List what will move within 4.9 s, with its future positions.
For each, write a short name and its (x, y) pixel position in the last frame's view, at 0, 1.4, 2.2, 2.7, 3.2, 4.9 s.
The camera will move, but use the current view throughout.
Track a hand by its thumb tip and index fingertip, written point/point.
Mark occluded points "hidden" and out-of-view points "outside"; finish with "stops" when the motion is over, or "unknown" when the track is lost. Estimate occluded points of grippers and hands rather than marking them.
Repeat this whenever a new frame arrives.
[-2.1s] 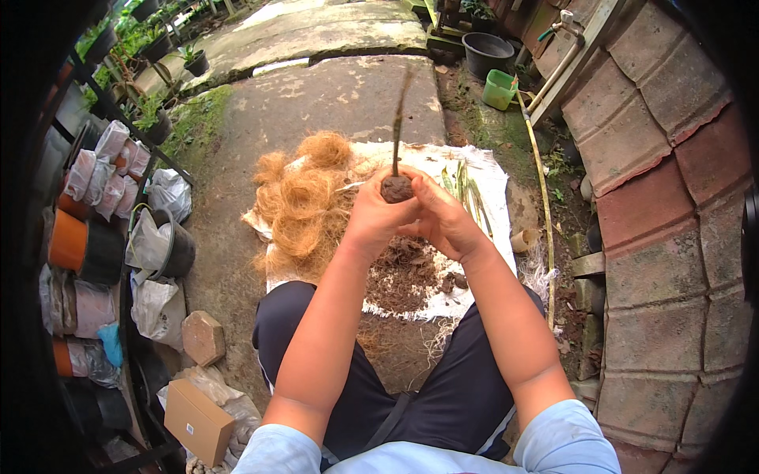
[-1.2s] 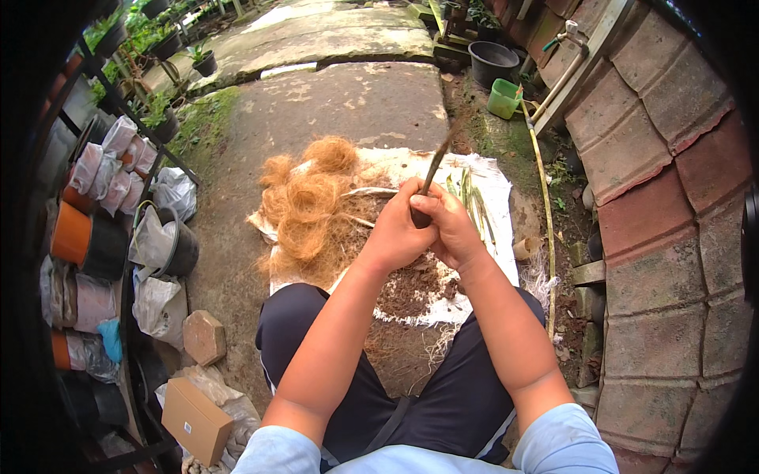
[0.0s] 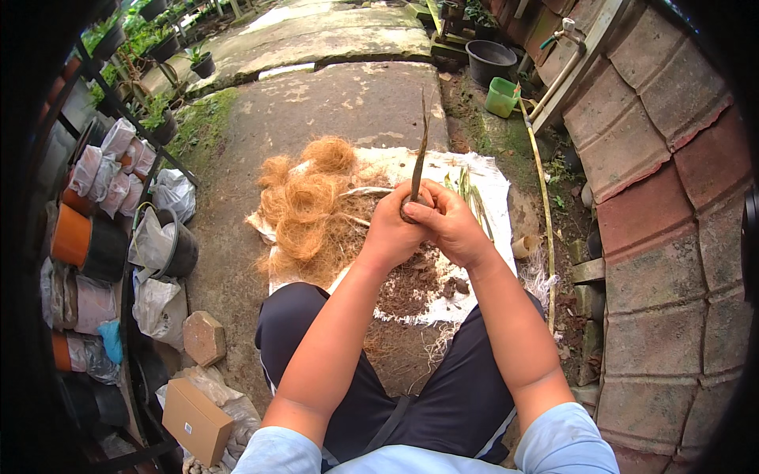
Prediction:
plant cutting with soil ball: (412, 204) (414, 206) (411, 225) (413, 210) (404, 192) (394, 208)
left hand: (434, 217)/(427, 208) (429, 222)/(423, 205) (435, 246)/(427, 232) (431, 234)/(425, 221) (419, 206)/(420, 177) (378, 189)/(402, 195)
right hand: (409, 207)/(400, 189) (402, 216)/(395, 195) (421, 221)/(388, 204) (400, 216)/(392, 204) (428, 190)/(395, 178) (406, 205)/(385, 194)

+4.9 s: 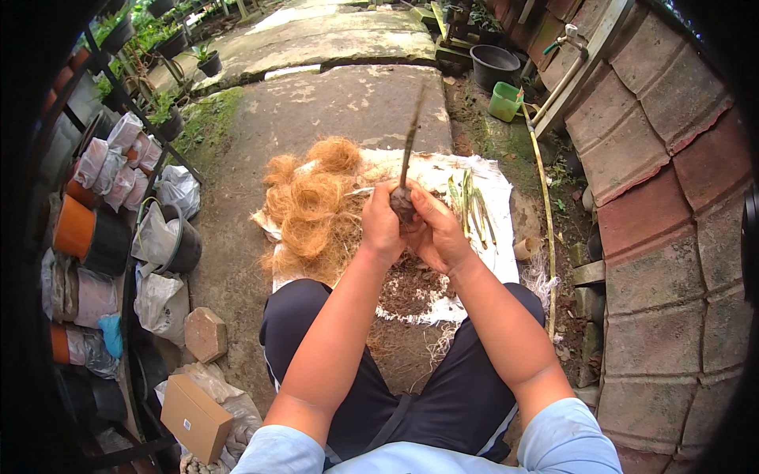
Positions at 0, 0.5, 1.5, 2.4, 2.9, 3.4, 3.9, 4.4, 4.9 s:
plant cutting with soil ball: (402, 199) (416, 198) (374, 188) (366, 209) (377, 201) (390, 198) (397, 191) (403, 186) (413, 185)
left hand: (387, 181)/(410, 187) (403, 173)/(427, 183) (388, 178)/(385, 181) (365, 191)/(375, 194) (377, 184)/(379, 190) (386, 182)/(397, 186) (381, 181)/(403, 178) (387, 178)/(411, 170) (398, 168)/(420, 172)
right hand: (415, 195)/(394, 185) (417, 190)/(402, 182) (435, 259)/(433, 257) (420, 273)/(418, 266) (425, 242)/(433, 244) (430, 193)/(431, 201) (438, 188)/(435, 188) (424, 181)/(424, 178) (423, 180)/(425, 179)

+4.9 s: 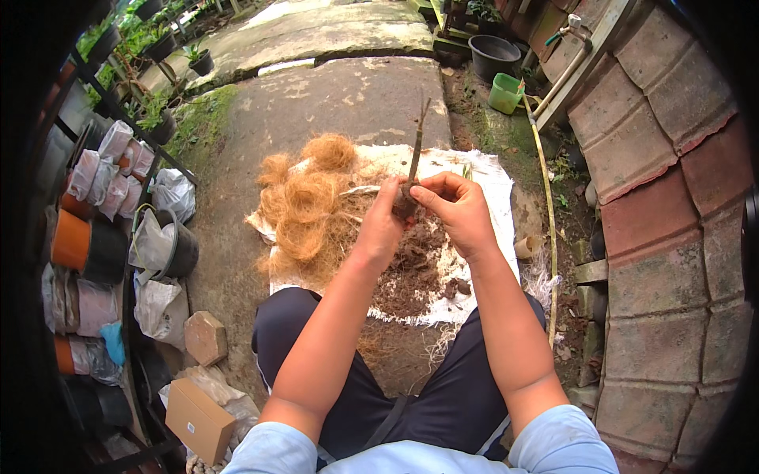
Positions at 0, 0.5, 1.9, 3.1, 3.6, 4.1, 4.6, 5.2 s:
plant cutting with soil ball: (406, 197) (401, 190) (402, 192) (369, 181) (399, 198) (412, 194) (402, 195) (411, 209)
left hand: (390, 179)/(414, 181) (384, 177)/(407, 177) (388, 178)/(405, 175) (379, 176)/(381, 173) (379, 189)/(408, 176) (390, 190)/(419, 173) (424, 214)/(420, 180) (433, 224)/(429, 197)
right hand: (415, 192)/(419, 190) (416, 183)/(413, 177) (417, 188)/(414, 180) (423, 219)/(428, 208) (420, 190)/(406, 169) (418, 199)/(410, 170) (417, 190)/(400, 159) (418, 205)/(403, 172)

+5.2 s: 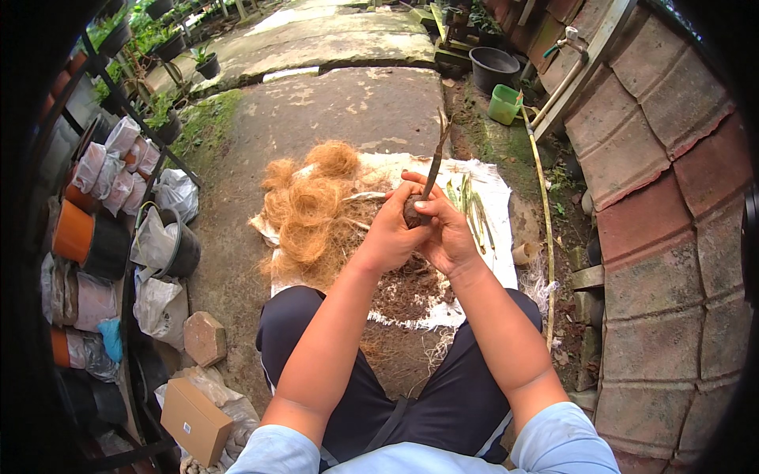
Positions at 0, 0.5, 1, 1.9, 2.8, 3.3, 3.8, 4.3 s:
plant cutting with soil ball: (415, 210) (407, 206) (411, 210) (411, 218) (416, 216) (406, 209) (408, 220) (399, 213)
left hand: (435, 225)/(431, 199) (431, 217)/(421, 197) (429, 214)/(416, 195) (427, 230)/(426, 202) (426, 221)/(424, 196) (435, 227)/(428, 195) (431, 238)/(428, 218) (421, 236)/(418, 219)
right hand: (422, 205)/(407, 176) (420, 195)/(397, 182) (414, 202)/(397, 185) (419, 208)/(391, 193) (413, 205)/(398, 188) (418, 191)/(394, 186) (417, 211)/(384, 205) (400, 212)/(381, 207)

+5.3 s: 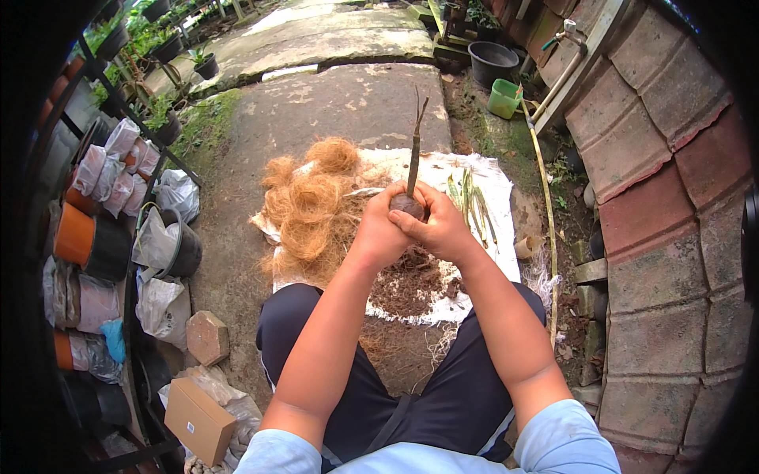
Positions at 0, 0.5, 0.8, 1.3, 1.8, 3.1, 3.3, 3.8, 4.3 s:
plant cutting with soil ball: (406, 205) (404, 190) (408, 205) (417, 210) (398, 200) (386, 211) (388, 214) (396, 201) (400, 197)
dark clump of soil: hidden hidden hidden hidden hidden hidden (432, 229) (445, 196) (423, 193)
left hand: (427, 223)/(419, 201) (391, 179)/(418, 192) (386, 176)/(422, 197) (408, 186)/(424, 194) (424, 202)/(413, 188) (385, 197)/(387, 199) (386, 196)/(388, 200) (388, 189)/(398, 189) (386, 182)/(408, 183)
right hand: (392, 217)/(395, 204) (424, 190)/(387, 177) (428, 188)/(390, 173) (441, 195)/(405, 176) (448, 239)/(446, 243) (435, 242)/(443, 248) (433, 219)/(435, 226) (441, 189)/(440, 193) (427, 181)/(423, 192)

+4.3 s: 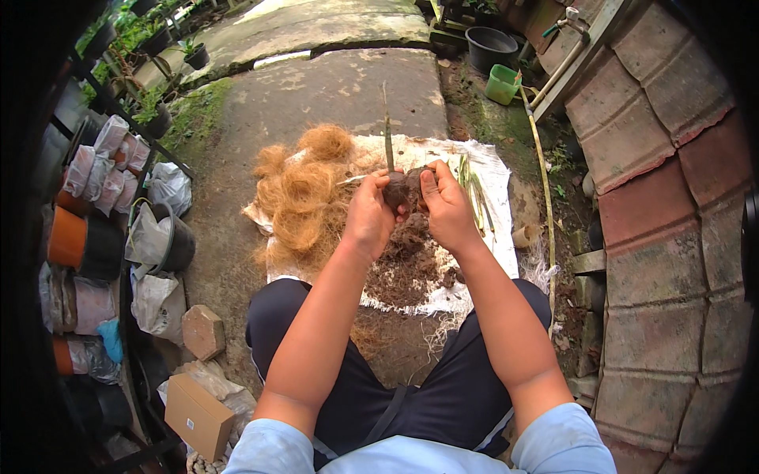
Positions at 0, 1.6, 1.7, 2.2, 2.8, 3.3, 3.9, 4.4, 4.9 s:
dark clump of soil: (419, 184) (428, 194) (428, 192) (419, 184) (428, 175) (457, 170) hidden hidden hidden
left hand: (380, 172)/(403, 173) (408, 172)/(414, 180) (409, 172)/(415, 181) (401, 167)/(410, 177) (396, 168)/(408, 171) (390, 166)/(399, 170) (382, 180)/(401, 171) (405, 190)/(410, 183) (394, 176)/(410, 175)
right hand: (424, 171)/(419, 182) (422, 174)/(420, 179) (424, 175)/(420, 180) (424, 168)/(415, 174) (440, 161)/(426, 169) (444, 163)/(450, 170) (434, 169)/(410, 169) (429, 179)/(393, 171) (420, 176)/(395, 171)

